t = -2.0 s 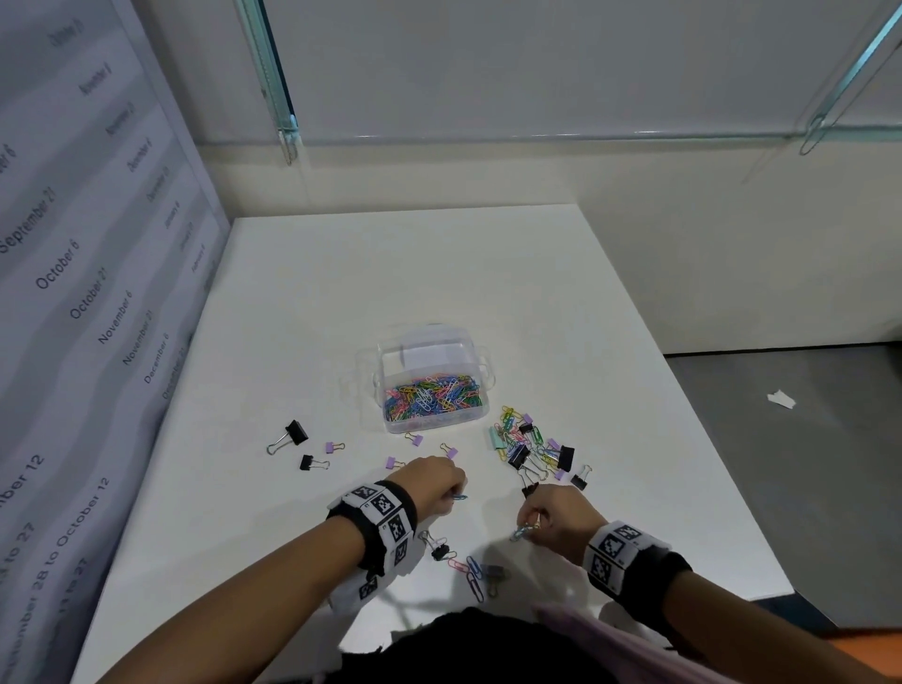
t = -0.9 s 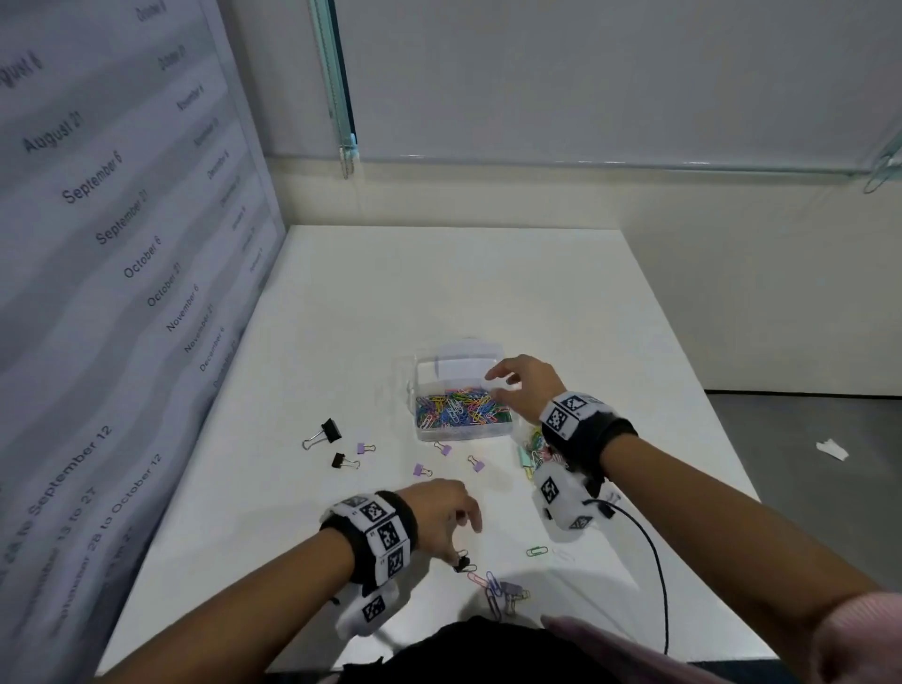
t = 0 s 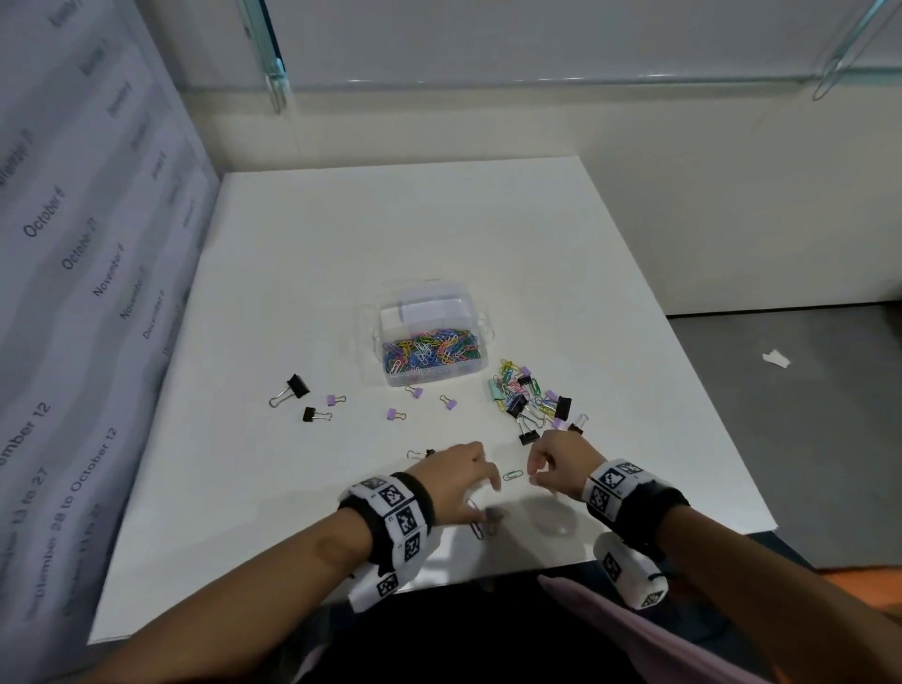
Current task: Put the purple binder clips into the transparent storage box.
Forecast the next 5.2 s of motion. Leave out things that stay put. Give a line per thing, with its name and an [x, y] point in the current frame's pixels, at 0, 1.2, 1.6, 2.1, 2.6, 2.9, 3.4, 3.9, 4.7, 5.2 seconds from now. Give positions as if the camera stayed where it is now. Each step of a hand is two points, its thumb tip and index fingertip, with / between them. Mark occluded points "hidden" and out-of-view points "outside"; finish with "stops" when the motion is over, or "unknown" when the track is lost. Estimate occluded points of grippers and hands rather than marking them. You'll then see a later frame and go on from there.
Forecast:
green paper clip: [513, 475] [499, 499] hidden hidden hidden hidden hidden hidden hidden hidden
left hand: [488, 516]/[497, 483] [464, 514]/[460, 486] [463, 499]/[462, 497] [479, 504]/[484, 503] [451, 490]/[457, 483] [453, 492]/[462, 485] [414, 350]/[421, 344] [434, 377]/[454, 366] [446, 426]/[455, 417] [463, 422]/[453, 402]
right hand: [532, 476]/[533, 475] [482, 535]/[486, 489] [490, 511]/[484, 500] [519, 486]/[514, 487] [494, 357]/[483, 364] [480, 344]/[466, 331] [459, 478]/[446, 472] [449, 484]/[449, 483] [481, 326]/[477, 328] [502, 391]/[492, 362]

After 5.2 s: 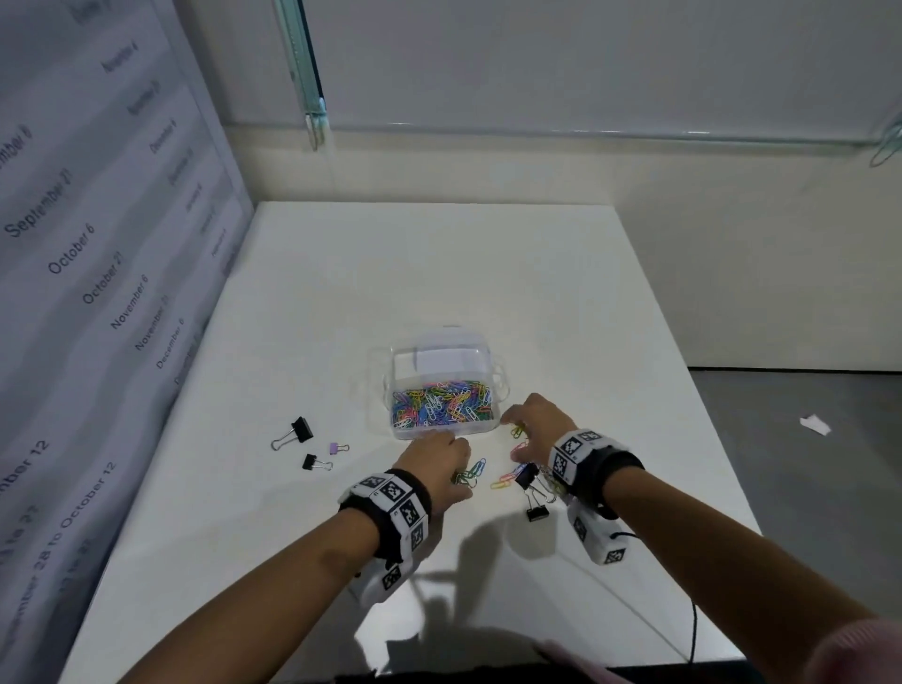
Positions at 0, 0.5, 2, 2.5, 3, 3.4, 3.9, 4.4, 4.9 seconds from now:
large black binder clip: [526, 475] [526, 475] [526, 475] [536, 476] [565, 493] [559, 515] stops
left hand: [468, 488]/[459, 464] [463, 479]/[459, 482] [511, 491]/[511, 442] [516, 478]/[518, 456] [500, 466]/[495, 449] [489, 470]/[486, 468] [474, 486]/[483, 461] [430, 403]/[447, 403] [473, 435]/[492, 443]
right hand: [513, 456]/[505, 422] [529, 442]/[521, 443] [576, 450]/[570, 451] [525, 496]/[527, 471] [547, 503]/[554, 487] [531, 477]/[527, 458] [530, 487]/[522, 471] [524, 477]/[523, 471] [537, 421]/[520, 415]

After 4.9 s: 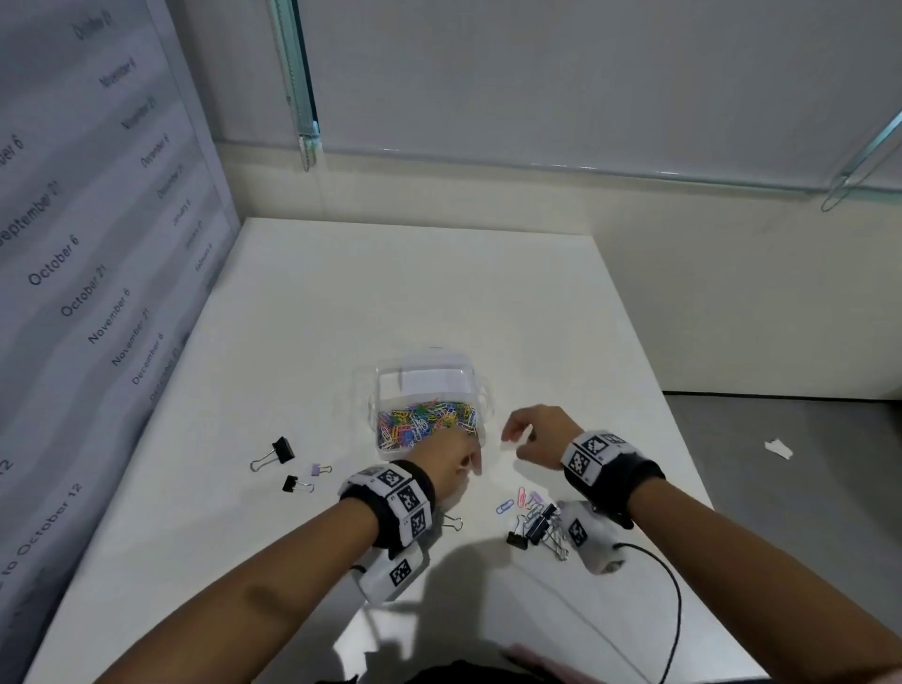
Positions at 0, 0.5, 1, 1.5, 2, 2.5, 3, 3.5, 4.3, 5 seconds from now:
left hand: [458, 457]/[476, 465] [502, 505]/[521, 478] [516, 512]/[520, 492] [496, 518]/[521, 504] [527, 520]/[527, 508] [523, 497]/[521, 497] [546, 515]/[535, 495] [524, 501]/[526, 488] [492, 523]/[492, 515] [483, 504]/[484, 508]
right hand: [521, 444]/[504, 438] [555, 516]/[548, 505] [588, 480]/[578, 470] [569, 512]/[561, 507] [572, 530]/[568, 535] [579, 541]/[582, 536] [586, 532]/[576, 537] [583, 541]/[593, 537] [582, 520]/[565, 527] [543, 562]/[544, 533]

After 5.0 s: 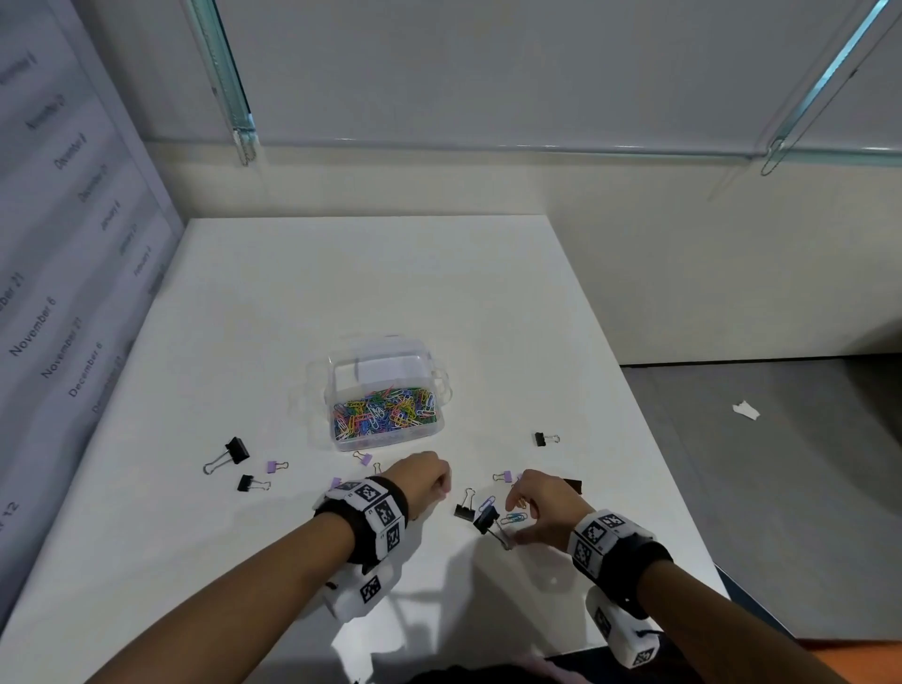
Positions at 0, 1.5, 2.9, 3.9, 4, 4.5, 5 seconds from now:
large black binder clip: [235, 451] [235, 451] [235, 451] [235, 451] [235, 451] [243, 457] [251, 462]
small black binder clip: [247, 484] [247, 484] [247, 484] [247, 484] [247, 484] [269, 499] [292, 516]
large black binder clip: [572, 485] [572, 485] [572, 485] [572, 485] [525, 463] [446, 488] [431, 496]
small black binder clip: [541, 439] [541, 439] [541, 439] [541, 439] [537, 444] [500, 449] [462, 454]
left hand: [441, 484]/[443, 488] [471, 497]/[470, 491] [458, 496]/[465, 488] [484, 476]/[485, 479] [463, 435]/[466, 435] [322, 375]/[330, 382] [271, 492]/[259, 449]
right hand: [501, 534]/[503, 507] [485, 538]/[496, 539] [532, 461]/[521, 465] [540, 435]/[543, 412] [526, 444]/[523, 429] [442, 467]/[436, 447] [369, 519]/[360, 461]

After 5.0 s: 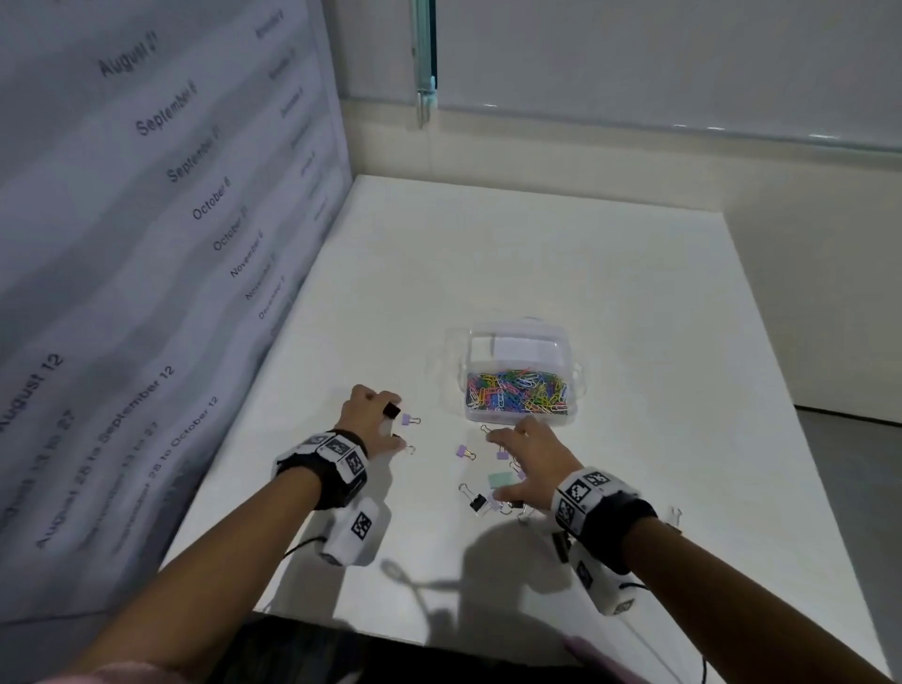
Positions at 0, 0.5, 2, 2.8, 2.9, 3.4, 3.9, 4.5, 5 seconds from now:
large black binder clip: [390, 410] [439, 438] hidden [500, 341] [511, 321] [533, 363] stops
small black binder clip: [421, 470] [441, 492] hidden hidden hidden hidden hidden hidden hidden
purple binder clip: [409, 419] [450, 449] hidden hidden hidden hidden hidden hidden hidden
mint green binder clip: [502, 479] [502, 479] [502, 479] [502, 479] [502, 479] [502, 479] [502, 479] [544, 510] [570, 423]
large black binder clip: [560, 490] [539, 492] hidden hidden hidden hidden hidden hidden hidden
small black binder clip: [592, 456] [550, 450] hidden hidden hidden hidden hidden hidden hidden
left hand: [404, 443]/[397, 400] [444, 506]/[440, 420] [482, 485]/[494, 473] [501, 354]/[510, 339] [505, 330]/[518, 318] [504, 365]/[527, 360] [473, 549]/[492, 455] [477, 513]/[484, 497] [467, 492]/[473, 489]
right hand: [492, 494]/[488, 436] [626, 556]/[632, 465] [559, 441]/[558, 436] [561, 383]/[550, 366] [563, 389]/[551, 373] [590, 441]/[586, 436] [512, 542]/[525, 450] [548, 523]/[534, 503] [561, 440]/[558, 421]

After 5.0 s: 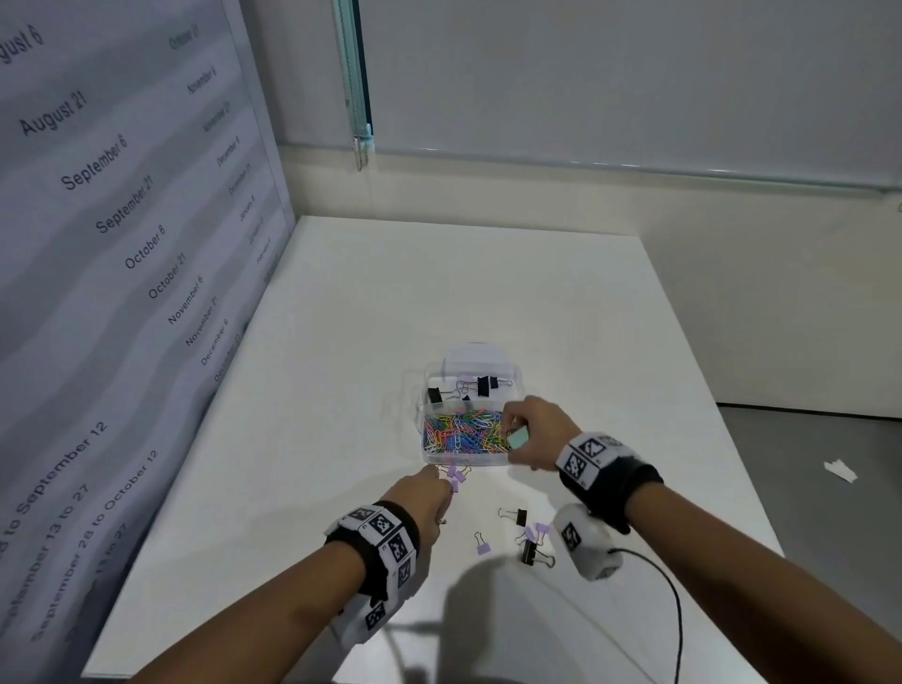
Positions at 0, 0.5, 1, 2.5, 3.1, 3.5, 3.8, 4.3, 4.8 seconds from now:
mint green binder clip: [517, 439] [509, 416] [501, 396] [501, 396] hidden hidden hidden hidden hidden
purple binder clip: [482, 546] [482, 546] [482, 546] [482, 546] [482, 546] [482, 546] [482, 546] [476, 487] [470, 432]
left hand: [427, 519]/[433, 515] [453, 418]/[452, 411] [469, 422]/[483, 422] [441, 544]/[445, 533] [456, 440]/[459, 443] [458, 371]/[459, 367] [477, 463]/[486, 456] [474, 564]/[481, 554] [480, 437]/[477, 437]
right hand: [512, 455]/[507, 438] [493, 381]/[482, 374] [549, 434]/[533, 440] [514, 526]/[506, 527] [515, 504]/[506, 501] [509, 513]/[519, 507] [505, 409]/[500, 405] [502, 419]/[486, 423] [509, 521]/[504, 513]

